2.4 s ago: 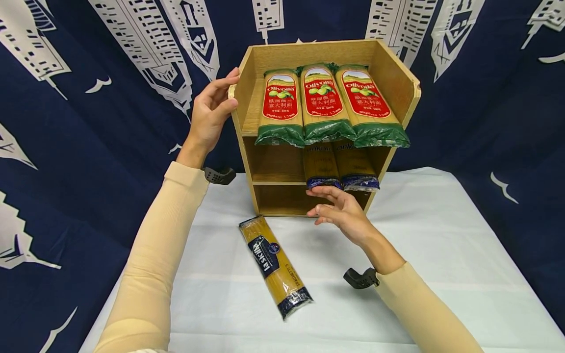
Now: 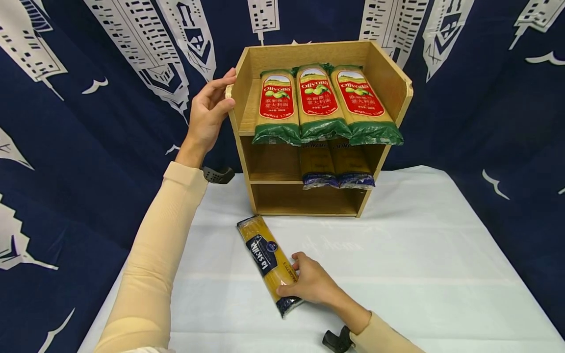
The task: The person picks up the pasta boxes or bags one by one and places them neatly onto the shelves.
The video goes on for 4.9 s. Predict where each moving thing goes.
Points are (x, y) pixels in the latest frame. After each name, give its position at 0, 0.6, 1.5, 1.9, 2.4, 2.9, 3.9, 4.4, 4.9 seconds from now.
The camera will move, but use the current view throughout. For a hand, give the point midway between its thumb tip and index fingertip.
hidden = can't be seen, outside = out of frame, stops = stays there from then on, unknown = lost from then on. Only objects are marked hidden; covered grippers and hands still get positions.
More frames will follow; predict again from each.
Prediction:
blue and yellow spaghetti bag: (272, 264) (271, 264) (271, 268) (275, 272) (283, 273) (284, 266) (285, 215) (281, 192) (284, 178)
right hand: (291, 273) (290, 283) (289, 290) (292, 294) (296, 297) (297, 296) (290, 238) (287, 221) (294, 205)

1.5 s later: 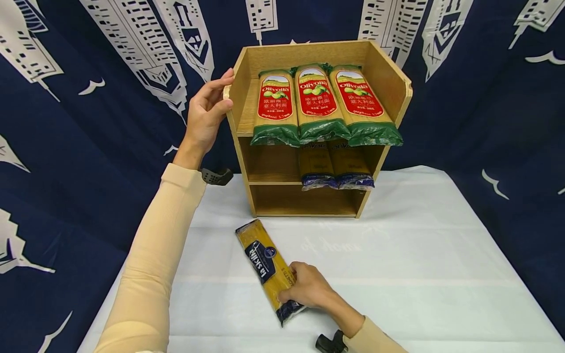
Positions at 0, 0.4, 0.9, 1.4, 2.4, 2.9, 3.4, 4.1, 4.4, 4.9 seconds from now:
blue and yellow spaghetti bag: (270, 270) (275, 274) (282, 275) (283, 268) (284, 217) (280, 194) (282, 179) (284, 179) (284, 179) (283, 174)
right hand: (289, 291) (291, 295) (295, 299) (297, 297) (290, 240) (285, 222) (293, 207) (290, 230) (283, 233) (281, 221)

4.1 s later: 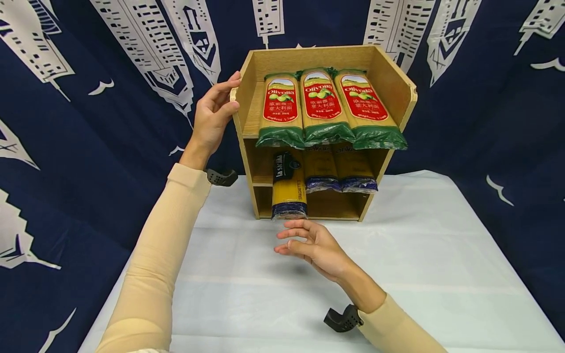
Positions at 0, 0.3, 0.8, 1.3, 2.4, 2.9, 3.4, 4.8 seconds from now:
blue and yellow spaghetti bag: (289, 180) (289, 180) (288, 176) (287, 169) (288, 165) stops
left hand: (247, 92) (247, 92) (246, 93) (246, 93) (247, 93) (247, 92) (247, 92) (243, 143)
right hand: (293, 231) (287, 235) (284, 223) (285, 209) (286, 199) (289, 210) (294, 226) (319, 232)

